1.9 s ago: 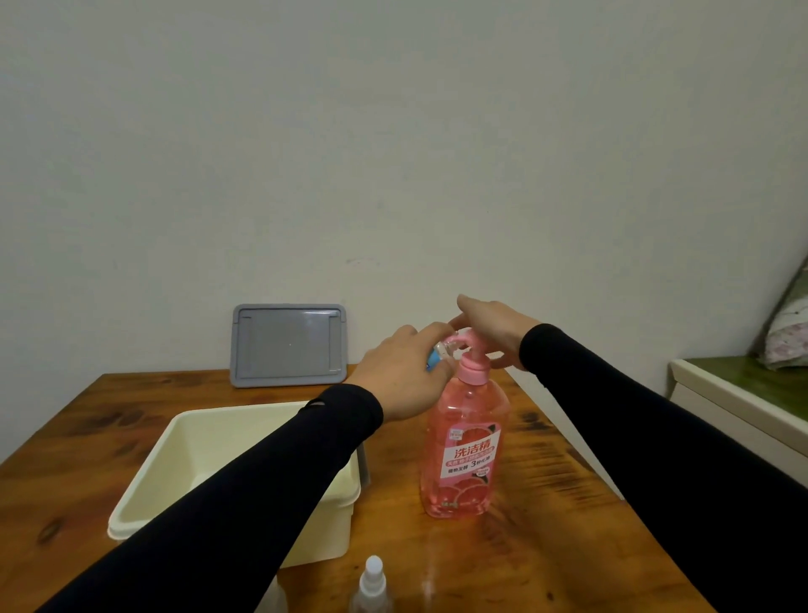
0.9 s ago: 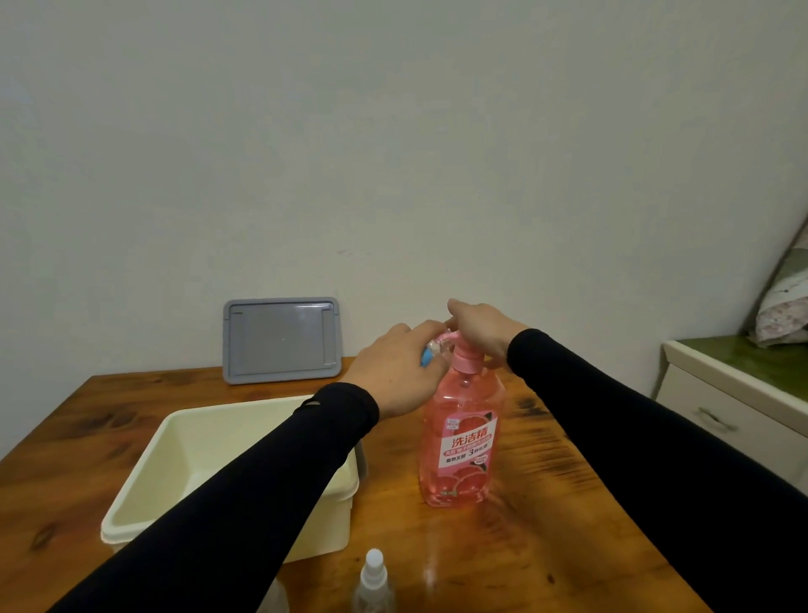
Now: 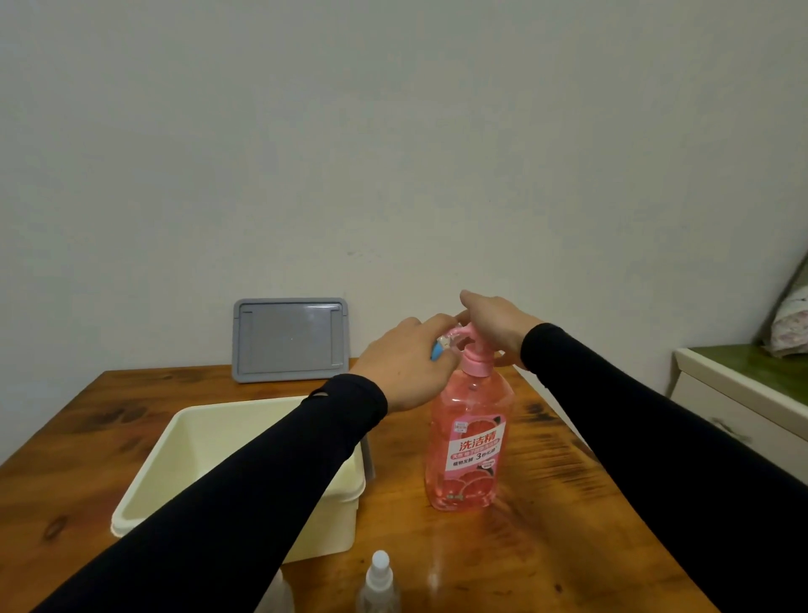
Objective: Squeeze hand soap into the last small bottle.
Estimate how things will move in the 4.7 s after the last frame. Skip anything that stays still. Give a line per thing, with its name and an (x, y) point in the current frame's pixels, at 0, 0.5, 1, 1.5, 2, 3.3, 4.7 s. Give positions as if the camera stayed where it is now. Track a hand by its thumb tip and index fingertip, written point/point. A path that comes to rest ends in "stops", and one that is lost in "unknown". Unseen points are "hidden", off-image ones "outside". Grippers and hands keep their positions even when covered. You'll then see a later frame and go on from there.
right hand: (463, 298)/(449, 327) (464, 290)/(453, 315) (460, 296)/(450, 318) (458, 305)/(447, 327) (458, 310)/(447, 333) (458, 303)/(447, 328) (464, 282)/(452, 310)

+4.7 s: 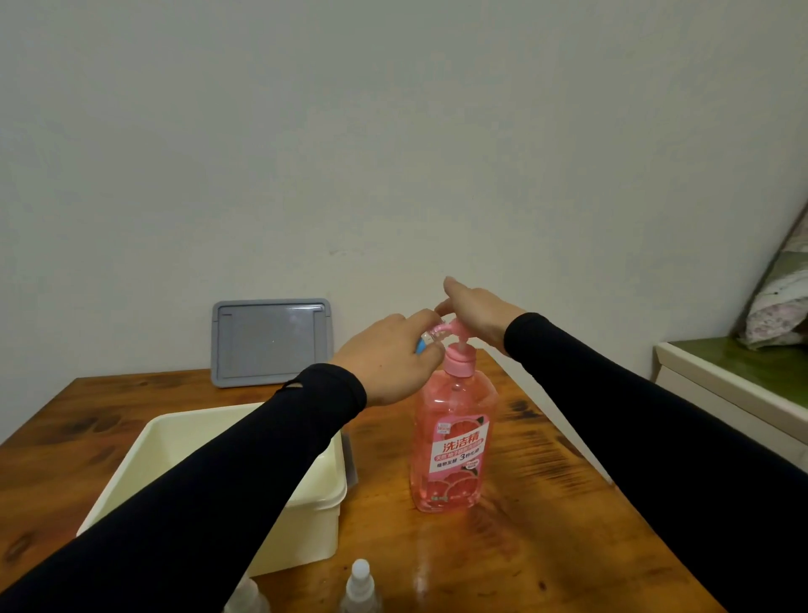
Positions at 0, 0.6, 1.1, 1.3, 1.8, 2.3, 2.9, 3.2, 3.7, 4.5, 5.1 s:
right hand: (446, 280)/(435, 309) (447, 281)/(433, 311) (444, 283)/(432, 314) (443, 287)/(432, 317) (447, 281)/(436, 312) (445, 285)/(432, 315) (446, 286)/(432, 316) (445, 303)/(431, 330) (445, 297)/(435, 322) (444, 301)/(431, 328) (447, 297)/(431, 327)

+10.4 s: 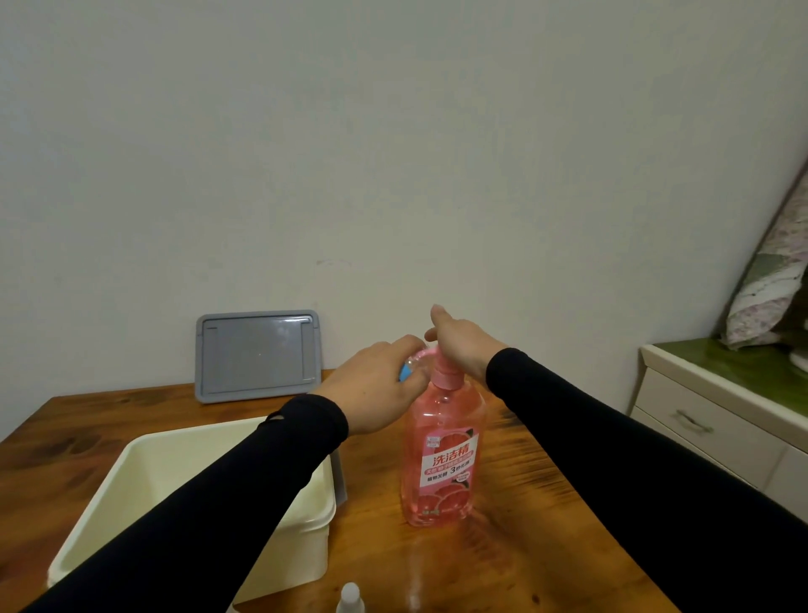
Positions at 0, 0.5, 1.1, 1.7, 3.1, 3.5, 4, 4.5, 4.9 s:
right hand: (437, 306)/(425, 342) (440, 310)/(427, 351) (438, 311)/(425, 346) (436, 314)/(424, 345) (439, 296)/(423, 321) (437, 308)/(424, 335) (437, 309)/(422, 336) (441, 303)/(425, 328) (439, 291)/(429, 321)

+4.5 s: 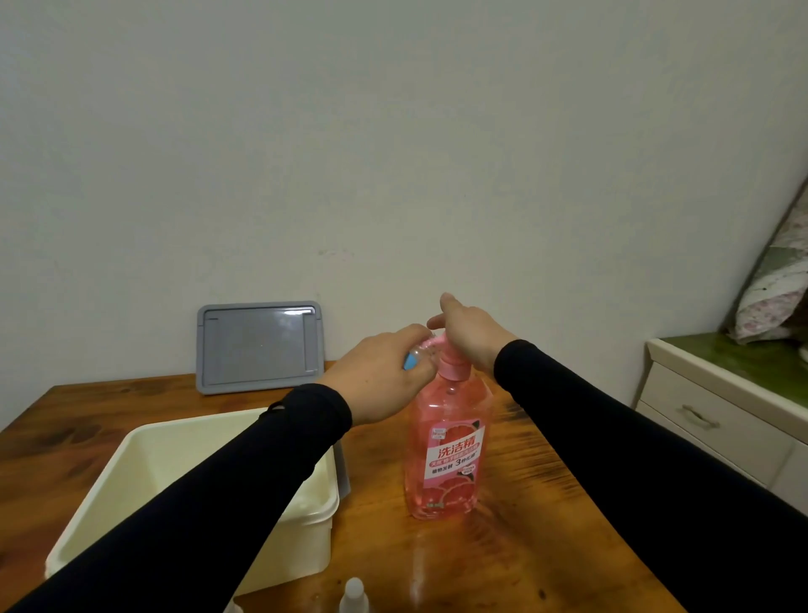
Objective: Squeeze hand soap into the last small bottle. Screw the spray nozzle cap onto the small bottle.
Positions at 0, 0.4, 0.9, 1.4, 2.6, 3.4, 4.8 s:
small clear bottle with blue and white label: (410, 360) (406, 357) (393, 392) (384, 394) (5, 580) outside outside
left hand: (437, 349)/(437, 330) (437, 345)/(436, 327) (440, 357)/(429, 337) (424, 363)/(408, 338) (49, 505)/(42, 453) outside outside/(81, 537)
right hand: (446, 296)/(430, 322) (445, 283)/(434, 315) (449, 272)/(428, 305) (446, 266)/(426, 302) (66, 600)/(96, 526) outside (13, 496)/(29, 429)

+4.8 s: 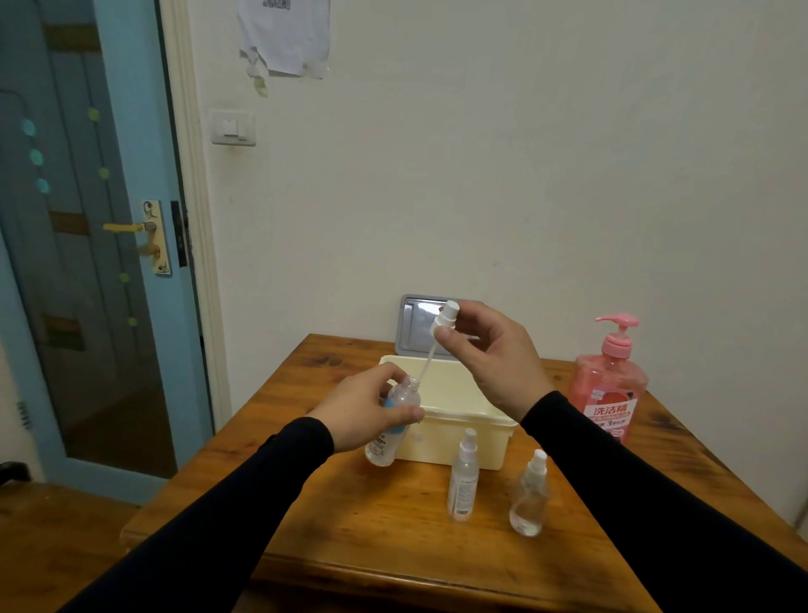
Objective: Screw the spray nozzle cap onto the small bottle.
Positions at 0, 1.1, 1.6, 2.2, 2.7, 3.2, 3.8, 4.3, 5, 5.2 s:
small clear bottle with blue and white label: (393, 423) (412, 421) (415, 421) (419, 418) (415, 416) (409, 414) (418, 423) (415, 419) stops
white spray nozzle cap with dip tube: (443, 322) (431, 351) (434, 350) (440, 346) (435, 346) (425, 349) (437, 353) (440, 352) (432, 349) (434, 346)
left hand: (425, 407)/(412, 376) (443, 391)/(432, 384) (448, 388)/(436, 381) (449, 386)/(444, 370) (451, 386)/(434, 381) (442, 382)/(425, 376) (448, 386)/(439, 380) (451, 390)/(435, 379) (447, 384)/(429, 379) (448, 379)/(434, 377)
right hand: (438, 328)/(437, 306) (425, 353)/(407, 354) (424, 353)/(412, 358) (419, 352)/(425, 360) (432, 348)/(428, 337) (433, 356)/(419, 350) (426, 366)/(421, 353) (424, 356)/(429, 352) (420, 359)/(431, 346) (428, 349)/(420, 344)

